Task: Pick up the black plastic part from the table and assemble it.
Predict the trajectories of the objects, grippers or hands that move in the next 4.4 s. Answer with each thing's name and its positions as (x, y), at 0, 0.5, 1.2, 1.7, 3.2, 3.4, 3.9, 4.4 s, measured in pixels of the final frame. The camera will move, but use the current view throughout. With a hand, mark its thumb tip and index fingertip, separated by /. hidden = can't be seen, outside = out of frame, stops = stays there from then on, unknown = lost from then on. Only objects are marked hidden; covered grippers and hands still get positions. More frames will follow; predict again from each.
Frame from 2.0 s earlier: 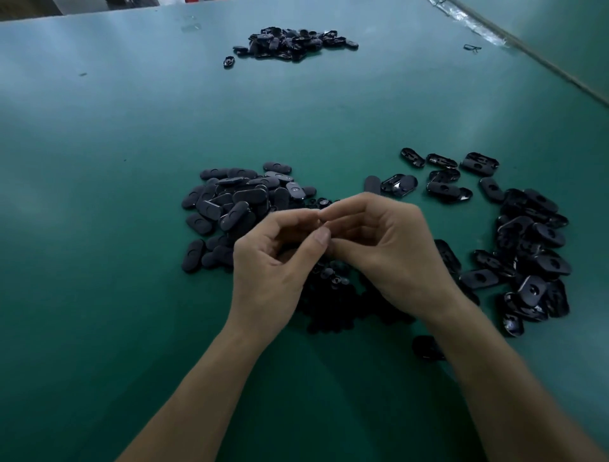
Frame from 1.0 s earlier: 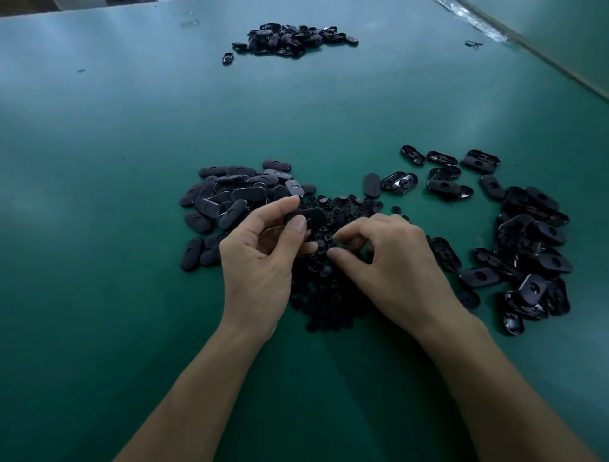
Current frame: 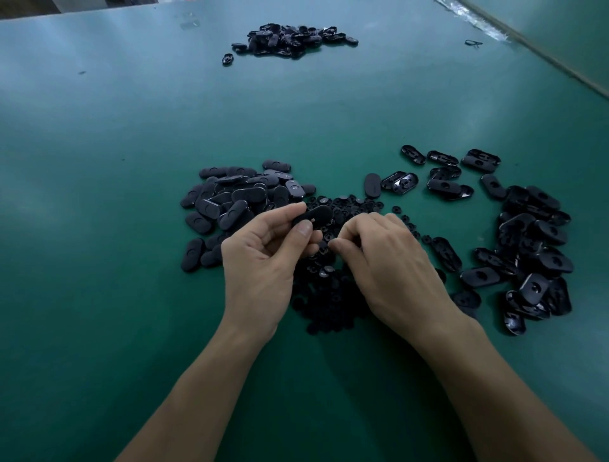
black oval plastic part: (315, 216) (315, 217) (321, 231) (326, 238) (315, 234) (315, 231) (326, 234) (324, 233)
left hand: (308, 225)/(307, 206) (307, 226)/(307, 207) (326, 240)/(329, 221) (332, 247)/(334, 223) (326, 241)/(323, 226) (324, 239)/(319, 221) (330, 244)/(330, 228) (327, 242)/(329, 226)
right hand: (330, 237)/(344, 249) (349, 232)/(338, 230) (334, 236)/(329, 227) (336, 237)/(331, 234) (332, 238)/(318, 225) (328, 240)/(318, 227) (337, 236)/(331, 232) (335, 234)/(329, 230)

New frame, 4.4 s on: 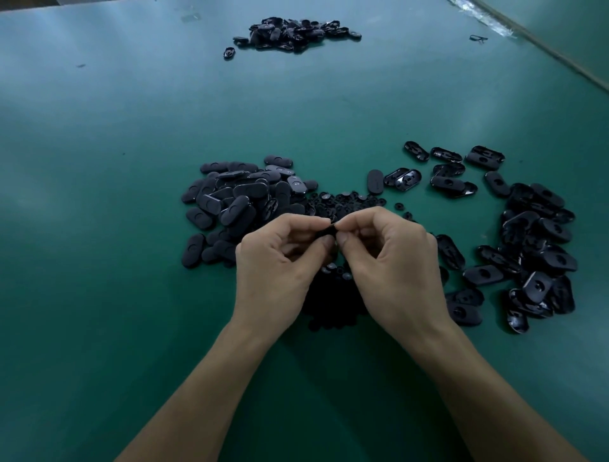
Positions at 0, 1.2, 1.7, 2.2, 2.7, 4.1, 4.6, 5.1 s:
black oval plastic part: (327, 231) (329, 224) (330, 228) (326, 232) (326, 227) (320, 219) stops
left hand: (330, 240)/(333, 223) (321, 231)/(322, 217) (329, 236)/(330, 222) (329, 244)/(334, 224) (327, 237)/(324, 217) (317, 229)/(311, 211) (323, 232)/(319, 211) (318, 227)/(313, 208)
right hand: (338, 232)/(333, 228) (338, 227)/(336, 220) (339, 229)/(333, 224) (337, 231)/(331, 226) (335, 231)/(332, 221) (342, 222)/(341, 216) (341, 224)/(342, 219) (342, 224)/(343, 213)

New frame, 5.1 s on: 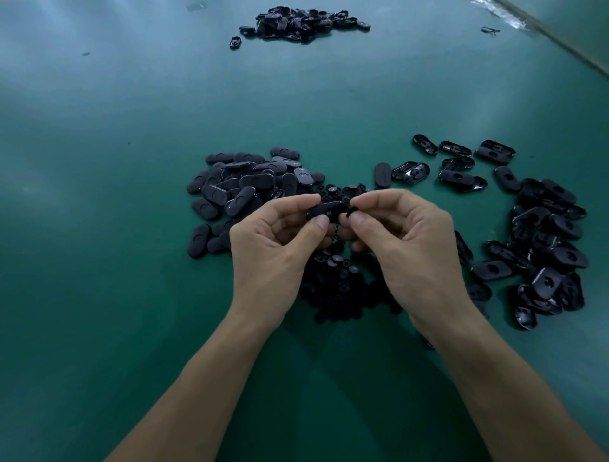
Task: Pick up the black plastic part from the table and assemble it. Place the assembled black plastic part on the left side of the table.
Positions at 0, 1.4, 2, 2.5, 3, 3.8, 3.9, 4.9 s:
black oval plastic part: (327, 211) (323, 217) (333, 219) (337, 223) (328, 222) hidden hidden hidden
black oval plastic part: (403, 171) (403, 171) (403, 171) (403, 171) (405, 170) (407, 170) (409, 169) (342, 217)
left hand: (325, 218)/(320, 199) (330, 224)/(328, 208) (334, 226)/(331, 206) (340, 231)/(338, 210) (328, 222)/(321, 207) (307, 208)/(237, 167) (308, 208)/(238, 165) (328, 217)/(325, 205)
right hand: (349, 216)/(351, 204) (337, 227)/(330, 212) (340, 227)/(340, 210) (345, 228)/(348, 221) (349, 221)/(341, 207) (403, 168)/(417, 156) (400, 170)/(413, 150) (345, 224)/(350, 195)

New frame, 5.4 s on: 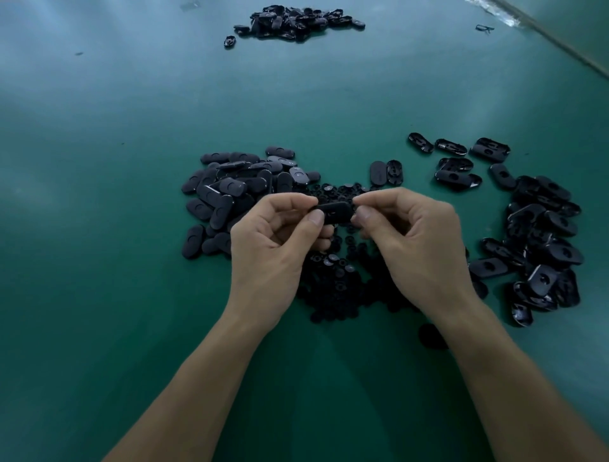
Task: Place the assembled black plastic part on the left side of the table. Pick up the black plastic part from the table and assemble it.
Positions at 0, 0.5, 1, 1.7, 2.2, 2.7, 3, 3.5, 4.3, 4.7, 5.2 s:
black oval plastic part: (334, 212) (319, 204) (323, 207) (323, 218) (328, 219) (329, 220) (322, 216) (328, 216) (331, 220) (326, 222) hidden
left hand: (317, 216)/(316, 205) (305, 208)/(307, 197) (309, 211)/(312, 198) (324, 222)/(325, 209) (332, 229)/(333, 211) (333, 230)/(335, 210) (328, 224)/(327, 205) (327, 220)/(324, 201) (334, 227)/(329, 206) (326, 223)/(320, 202) (299, 205)/(255, 167)
right hand: (357, 211)/(353, 204) (332, 235)/(337, 230) (351, 218)/(354, 216) (341, 221)/(330, 207) (340, 221)/(334, 217) (340, 224)/(335, 218) (340, 221)/(330, 205) (339, 222)/(336, 193) (342, 226)/(341, 219) (342, 217)/(337, 209) (399, 178)/(394, 160)

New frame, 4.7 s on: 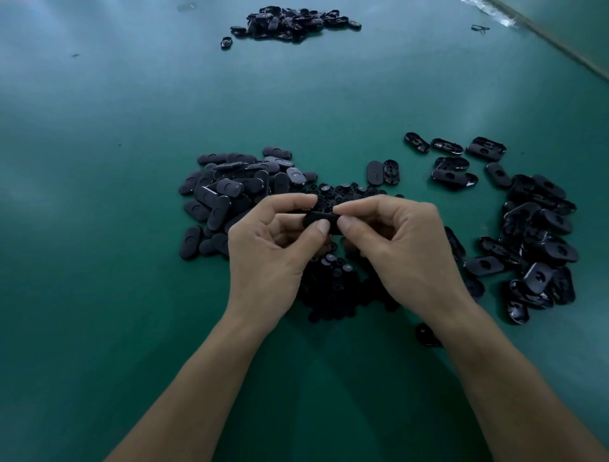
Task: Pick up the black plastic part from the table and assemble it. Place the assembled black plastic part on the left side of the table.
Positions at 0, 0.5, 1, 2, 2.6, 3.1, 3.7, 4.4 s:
black oval plastic part: (391, 171) (392, 171) (396, 160) (328, 207) (309, 212) (314, 208) (321, 211) (324, 215)
left hand: (323, 223)/(316, 202) (295, 206)/(251, 168) (298, 209)/(245, 163) (327, 218)/(323, 192) (306, 204)/(298, 195) (303, 208)/(299, 202) (311, 215)/(311, 200) (322, 225)/(324, 205)
right hand: (339, 217)/(334, 209) (395, 177)/(391, 160) (410, 148)/(405, 159) (336, 207)/(327, 190) (339, 234)/(347, 232) (352, 209)/(351, 223) (340, 213)/(335, 204) (332, 221)/(331, 216)

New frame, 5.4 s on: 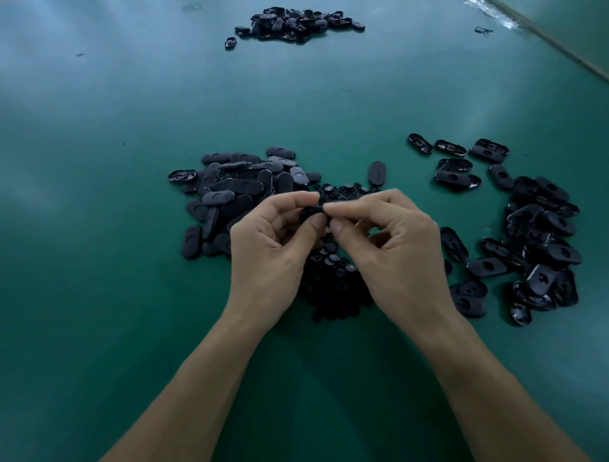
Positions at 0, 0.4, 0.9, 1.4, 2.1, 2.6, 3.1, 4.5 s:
black oval plastic part: (315, 215) (326, 217) (327, 219) (308, 206) hidden hidden hidden hidden
black oval plastic part: (452, 178) (452, 178) (452, 178) (452, 178) (445, 178) (368, 185) (330, 223) (320, 206)
left hand: (322, 218)/(320, 198) (331, 225)/(326, 203) (331, 226)/(326, 206) (305, 208)/(303, 193) (293, 204)/(235, 165) (319, 210)/(316, 191) (321, 214)/(318, 199) (313, 212)/(312, 197)
right hand: (334, 219)/(326, 198) (337, 224)/(335, 208) (338, 224)/(337, 215) (369, 197)/(361, 176) (446, 181)/(439, 158) (367, 197)/(368, 165) (338, 214)/(338, 210) (351, 224)/(357, 228)

